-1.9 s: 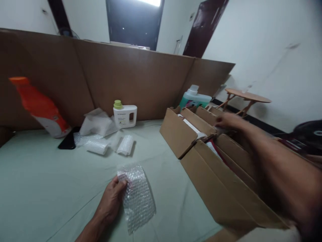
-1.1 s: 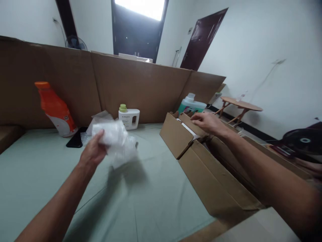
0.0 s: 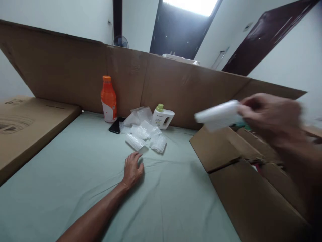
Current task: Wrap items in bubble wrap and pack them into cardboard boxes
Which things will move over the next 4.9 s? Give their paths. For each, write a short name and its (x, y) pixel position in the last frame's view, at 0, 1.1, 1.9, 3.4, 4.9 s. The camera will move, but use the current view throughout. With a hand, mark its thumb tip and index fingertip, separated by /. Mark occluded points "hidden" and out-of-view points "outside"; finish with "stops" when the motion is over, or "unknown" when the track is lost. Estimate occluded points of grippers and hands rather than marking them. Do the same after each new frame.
cardboard box with red-and-white pouch: (257, 202) (257, 202) (257, 202) (173, 212) (147, 148)
bubble wrap roll: (219, 116) (143, 120) stops
small bubble wrap strip: (158, 144) (149, 135) (151, 133) (148, 144) (148, 144)
left hand: (140, 164)/(143, 156) (138, 155)/(138, 144) (131, 188)/(133, 178) (115, 214)/(113, 183) (125, 163)/(123, 159)
right hand: (226, 104)/(224, 104) (147, 147)/(145, 139) (151, 143)/(148, 139) outside (170, 143)/(170, 145)

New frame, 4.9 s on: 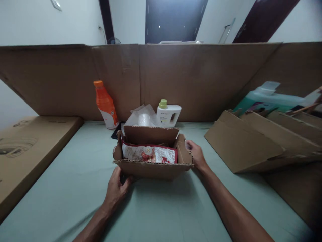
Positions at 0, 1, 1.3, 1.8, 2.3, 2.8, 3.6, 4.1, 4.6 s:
small bubble wrap strip: (147, 158) (147, 158) (217, 220) outside outside outside outside outside outside
left hand: (130, 176)/(128, 171) (132, 172)/(127, 160) (133, 202)/(128, 181) (131, 229)/(122, 197) outside outside/(111, 229) outside outside outside
right hand: (180, 145)/(181, 147) (200, 179)/(202, 166) (213, 196)/(214, 185) outside (193, 214)/(193, 210) (148, 181)/(147, 182) outside outside/(158, 234) outside

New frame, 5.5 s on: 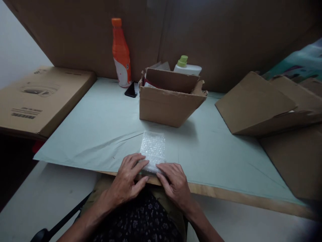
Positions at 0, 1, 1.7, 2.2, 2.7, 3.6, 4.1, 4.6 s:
cardboard box with red-and-white pouch: (170, 98) (170, 98) (172, 99) (171, 97) (172, 102) (143, 114) (100, 85) (27, 78)
small bubble wrap strip: (152, 151) (151, 165) (217, 126) (165, 105) (157, 109) (142, 119) hidden hidden
left hand: (144, 173)/(149, 162) (149, 163)/(142, 147) (150, 105)/(157, 106) (152, 101)/(158, 98) (151, 108)/(144, 94) (121, 132)/(111, 120) (90, 108)/(73, 99) (43, 101)/(7, 93)
right hand: (159, 172)/(155, 167) (158, 170)/(159, 155) (223, 129)/(221, 124) (172, 103)/(170, 104) (186, 115)/(191, 109) (159, 126)/(162, 121) (119, 97)/(121, 89) (73, 97)/(70, 82)

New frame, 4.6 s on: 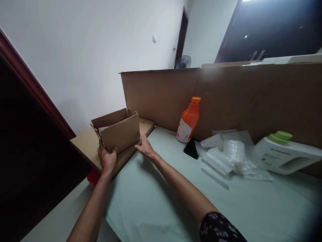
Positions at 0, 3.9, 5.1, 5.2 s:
cardboard box with red-and-white pouch: (118, 132) (131, 115) stops
long bubble wrap strip: (215, 175) (215, 175) (215, 175) (225, 182)
left hand: (117, 147)/(101, 138) (187, 237)/(191, 213) (232, 206)/(237, 187) (220, 190)/(226, 177)

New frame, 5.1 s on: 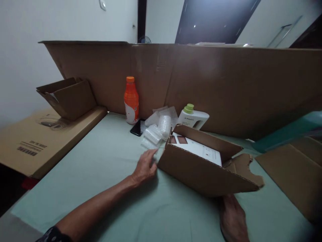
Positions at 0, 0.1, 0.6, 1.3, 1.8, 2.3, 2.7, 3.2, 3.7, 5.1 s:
bubble wrap sheet: (153, 134) (153, 134) (153, 134) (153, 134) (153, 134) (153, 134) (153, 134) (140, 132) (121, 146) (144, 150)
long bubble wrap strip: (148, 143) (152, 146) (136, 146) (153, 215) (172, 216) (203, 240) (172, 214) stops
left hand: (154, 161)/(159, 147) (149, 152)/(154, 141) (132, 144)/(135, 147) (143, 205)/(155, 211) (135, 196)/(136, 173) (136, 213)/(139, 213) (140, 167)/(143, 158) (131, 126)/(131, 125) (106, 139)/(104, 141) (155, 129)/(155, 122)
right hand: (223, 185)/(215, 178) (221, 185)/(215, 180) (221, 185)/(215, 179) (233, 225)/(216, 204) (200, 222)/(194, 208) outside/(250, 238) (219, 220)/(228, 208) (219, 219)/(221, 209) (208, 234)/(209, 218) (170, 204)/(165, 198)

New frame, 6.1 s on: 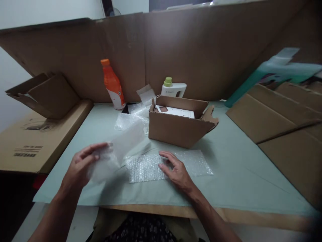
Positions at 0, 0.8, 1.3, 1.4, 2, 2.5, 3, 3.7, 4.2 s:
cardboard box with white carton: (179, 122) (179, 122) (178, 122) (177, 125) (162, 111) stops
long bubble wrap strip: (169, 166) (169, 166) (169, 166) (169, 166) (169, 166) (163, 173) (159, 172) (158, 177) (156, 176)
wide bubble wrap sheet: (118, 151) (161, 170) (160, 169) (160, 169) (160, 169) (158, 180) (156, 191) (161, 198) (162, 219)
left hand: (101, 155)/(104, 144) (137, 164)/(146, 160) (153, 137)/(153, 126) (151, 140)/(151, 131) (140, 149)/(138, 139) (137, 186)/(138, 184) (142, 206)/(140, 185) (146, 215)/(148, 192) (148, 217)/(148, 191)
right hand: (160, 163)/(157, 154) (185, 163)/(182, 158) (188, 143)/(192, 136) (186, 143)/(189, 138) (188, 148)/(188, 142) (179, 147)/(176, 145) (171, 183)/(168, 176) (180, 228)/(170, 228) outside

